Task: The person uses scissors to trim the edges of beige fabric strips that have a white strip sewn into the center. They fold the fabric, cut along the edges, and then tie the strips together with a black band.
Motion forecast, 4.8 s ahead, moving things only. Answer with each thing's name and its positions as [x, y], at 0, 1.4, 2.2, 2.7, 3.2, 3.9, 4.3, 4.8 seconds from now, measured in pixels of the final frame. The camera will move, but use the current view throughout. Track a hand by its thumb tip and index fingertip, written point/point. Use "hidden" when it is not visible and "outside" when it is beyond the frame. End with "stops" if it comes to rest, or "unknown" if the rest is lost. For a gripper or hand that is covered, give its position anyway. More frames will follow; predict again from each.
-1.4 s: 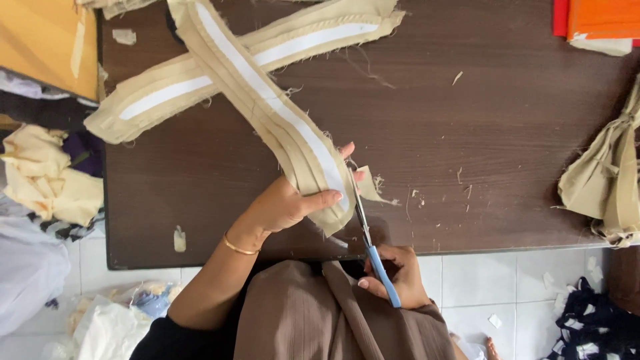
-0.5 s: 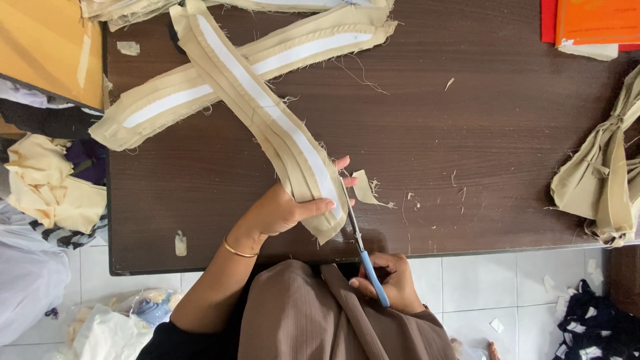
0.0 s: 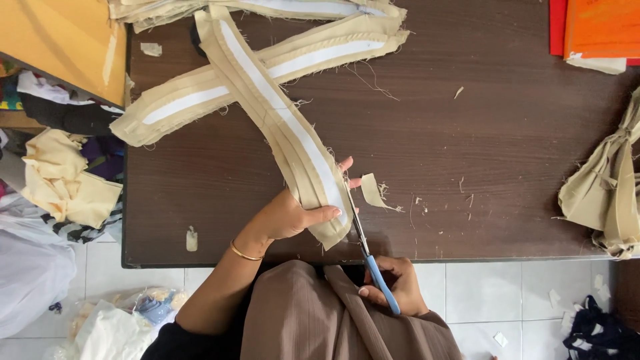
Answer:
blue-handled scissors: [366, 251] [357, 253] [356, 239] stops
left hand: [340, 211]/[349, 161] [314, 183]/[321, 160] [325, 184]/[331, 157] [320, 175]/[324, 148] [324, 183]/[328, 153] [319, 179]/[329, 157] [313, 174]/[326, 155] [313, 180]/[327, 158]
right hand: [357, 288]/[368, 286] [345, 282]/[360, 284] [343, 271]/[359, 274] [343, 272]/[356, 273] [345, 272]/[358, 270] [340, 267]/[355, 273] stops

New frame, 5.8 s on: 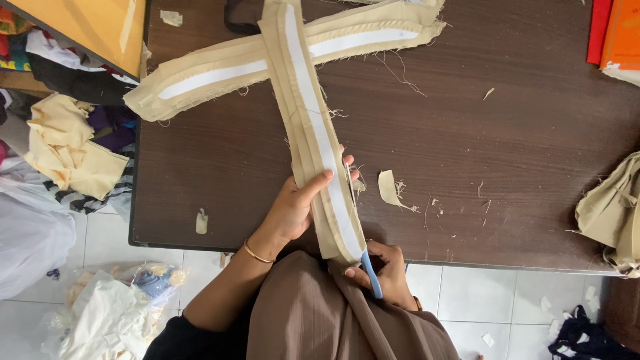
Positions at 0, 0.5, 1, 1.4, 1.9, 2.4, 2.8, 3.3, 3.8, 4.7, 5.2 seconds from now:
blue-handled scissors: [364, 248] [368, 241] [366, 237] [361, 235] [362, 237] [365, 232] [368, 232] [364, 232] [366, 238] [366, 242] [372, 251]
beige fabric strip with white center: [311, 123] [326, 123] [333, 122] [336, 121] [339, 121] [344, 124] [344, 126] [347, 126] [348, 130] [356, 140] [361, 158]
left hand: [330, 171]/[341, 147] [340, 180]/[354, 153] [347, 176]/[362, 157] [347, 175]/[364, 159] [343, 168]/[367, 160] [350, 174]/[368, 165] [349, 174]/[367, 172] [351, 175]/[369, 172] [355, 146]/[374, 133] [363, 155]/[380, 137] [366, 170]/[384, 149]

